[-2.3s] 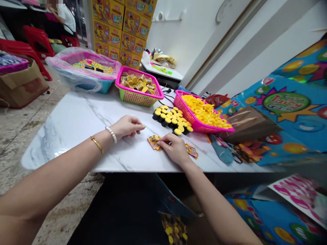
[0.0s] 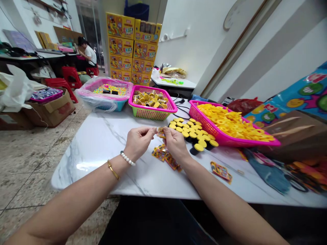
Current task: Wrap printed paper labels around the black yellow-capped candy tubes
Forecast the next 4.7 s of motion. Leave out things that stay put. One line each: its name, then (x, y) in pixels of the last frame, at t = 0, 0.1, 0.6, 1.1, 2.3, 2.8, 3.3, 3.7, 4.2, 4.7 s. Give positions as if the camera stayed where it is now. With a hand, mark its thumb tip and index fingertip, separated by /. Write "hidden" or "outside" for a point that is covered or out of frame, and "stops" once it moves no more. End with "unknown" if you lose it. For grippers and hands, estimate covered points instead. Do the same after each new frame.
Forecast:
printed paper label: (160, 133) (160, 134) (156, 134) (158, 137) (159, 137) (143, 124) (153, 127) (151, 125) (152, 131) (150, 133)
black yellow-capped candy tube: (197, 149) (197, 149) (197, 149) (196, 149) (168, 137) (149, 123) (157, 127) (153, 126) (153, 131) (152, 132)
left hand: (157, 128)/(157, 135) (155, 128)/(156, 137) (154, 132)/(153, 132) (158, 136)/(154, 139) (155, 134)/(157, 136) (151, 127)/(148, 128) (155, 124)/(152, 126) (156, 127)/(153, 127) (157, 134)/(157, 129) (156, 127)/(151, 133)
right hand: (164, 126)/(162, 138) (163, 127)/(161, 138) (158, 131)/(156, 139) (193, 149)/(198, 146) (166, 137)/(171, 134) (148, 130)/(149, 120) (155, 132)/(154, 122) (156, 132)/(156, 126) (156, 129)/(156, 132) (152, 134)/(154, 130)

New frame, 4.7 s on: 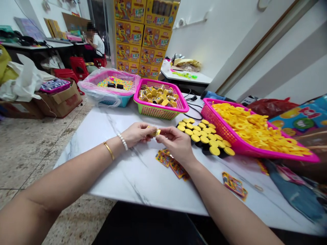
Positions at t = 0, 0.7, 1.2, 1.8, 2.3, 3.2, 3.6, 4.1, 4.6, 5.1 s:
printed paper label: hidden hidden hidden hidden (161, 157) (160, 135) (162, 133) stops
left hand: (161, 128)/(155, 133) (159, 125)/(157, 136) (158, 123)/(158, 136) (159, 121)/(156, 137) (161, 134)/(156, 138) (166, 136)/(158, 139) (160, 134)/(157, 138) (163, 126)/(159, 131) (165, 130)/(161, 133) (164, 131)/(161, 136)
right hand: (156, 135)/(158, 130) (158, 133)/(158, 130) (158, 137)/(158, 133) (157, 138)/(158, 135) (162, 136)/(162, 131) (161, 135)/(164, 132) (162, 129)/(163, 137) (167, 128)/(165, 139) (165, 129)/(164, 140) (168, 127)/(167, 138)

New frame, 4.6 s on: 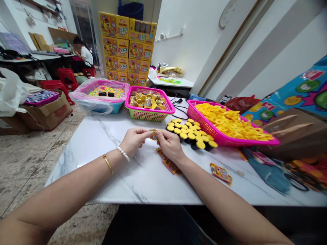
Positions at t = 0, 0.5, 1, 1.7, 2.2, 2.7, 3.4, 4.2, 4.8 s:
printed paper label: (154, 135) (155, 135) (152, 136) (148, 131) (147, 132) (149, 131) (148, 135) (148, 132) (148, 141)
black yellow-capped candy tube: (170, 129) (170, 129) (168, 131) (157, 130) (156, 133) (156, 131) (151, 134) (150, 133) (151, 141)
left hand: (156, 131)/(153, 135) (155, 133)/(153, 137) (150, 133)/(152, 134) (145, 129)/(146, 130) (145, 130)/(146, 130) (152, 131)/(151, 132) (152, 135)/(151, 137) (156, 137)/(153, 133) (155, 132)/(154, 139)
right hand: (156, 131)/(156, 141) (158, 129)/(159, 139) (168, 132)/(167, 127) (157, 130)/(161, 129) (155, 135)/(160, 131) (157, 135)/(161, 128) (152, 139)/(151, 131) (152, 137)/(153, 135) (151, 141)/(151, 134)

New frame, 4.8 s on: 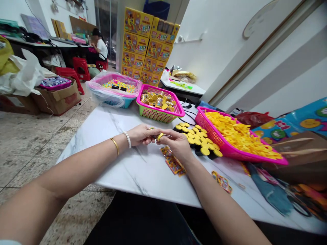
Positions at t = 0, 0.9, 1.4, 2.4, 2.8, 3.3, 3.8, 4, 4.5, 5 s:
printed paper label: (156, 137) (169, 101) hidden hidden hidden hidden hidden hidden hidden hidden
black yellow-capped candy tube: (159, 137) (171, 102) hidden hidden hidden hidden hidden hidden hidden hidden
printed paper label: hidden (166, 150) (165, 151) (156, 144) (158, 138) (169, 131) (167, 131) (167, 131) (168, 130) (166, 132)
left hand: (165, 129)/(162, 137) (160, 125)/(159, 133) (163, 140)/(158, 141) (157, 141)/(153, 145) (156, 134)/(152, 141) (158, 130)/(153, 135) (162, 123)/(159, 130) (164, 126)/(160, 130) (163, 125)/(159, 129) (167, 130)/(163, 133)
right hand: (159, 138)/(159, 131) (169, 111)/(173, 99) (166, 151)/(169, 154) (155, 140)/(161, 139) (157, 140)/(160, 144) (166, 131)/(167, 137) (167, 129)/(166, 136) (168, 128)/(165, 138) (170, 127)/(167, 140) (169, 129)/(171, 135)

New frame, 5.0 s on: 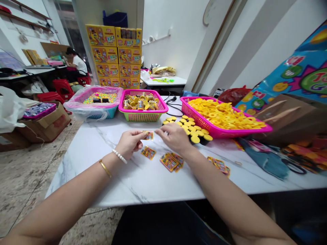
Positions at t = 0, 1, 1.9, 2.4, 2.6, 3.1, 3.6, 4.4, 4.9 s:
printed paper label: (148, 135) (143, 133) (146, 131) (142, 138) (141, 137) (141, 140) (143, 140) (138, 142) (141, 141)
black yellow-capped candy tube: (166, 124) (153, 132) (154, 131) (149, 136) (148, 137) (146, 140) (145, 139) (140, 142) (143, 140)
left hand: (150, 133)/(149, 136) (140, 129)/(142, 131) (143, 127)/(141, 131) (149, 137)/(148, 137) (151, 137)/(148, 138) (148, 134)/(146, 137) (151, 136)/(148, 136) (145, 127)/(144, 140) (144, 130)/(146, 137)
right hand: (155, 130)/(159, 135) (152, 133)/(158, 130) (150, 135)/(159, 129) (148, 141)/(152, 133) (146, 142)/(150, 134) (147, 144)/(149, 137) (146, 140)/(147, 140) (146, 146)/(144, 135) (145, 142)/(146, 135)

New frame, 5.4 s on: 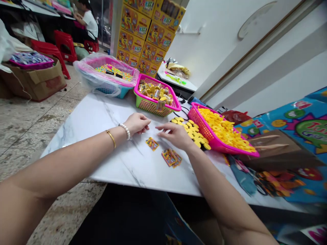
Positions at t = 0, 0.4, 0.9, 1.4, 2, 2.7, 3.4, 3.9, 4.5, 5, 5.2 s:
printed paper label: (152, 144) (156, 137) (160, 133) (162, 133) (168, 129) (163, 127) (157, 123) (158, 122) (160, 125) (166, 124) (160, 127)
black yellow-capped candy tube: hidden hidden hidden hidden hidden (182, 134) (178, 123) (171, 126) (170, 128) (176, 126) (168, 127)
printed paper label: hidden hidden (161, 138) (163, 146) stops
left hand: (154, 122)/(150, 125) (161, 131)/(153, 132) (159, 130)/(154, 135) (160, 131)/(154, 134) (168, 121)/(160, 131) (164, 127)/(161, 130) (156, 123)/(159, 123) (154, 123)/(158, 121) (158, 122)/(157, 121) (167, 122)/(161, 121) (167, 129)/(162, 129)
right hand: (158, 131)/(156, 127) (159, 137)/(159, 137) (162, 131)/(160, 131) (165, 130)/(163, 135) (173, 124)/(171, 136) (182, 136)/(181, 131) (180, 126)/(179, 121) (173, 125)/(173, 125) (168, 130)/(175, 127) (173, 130)/(179, 124) (165, 131)/(168, 124)

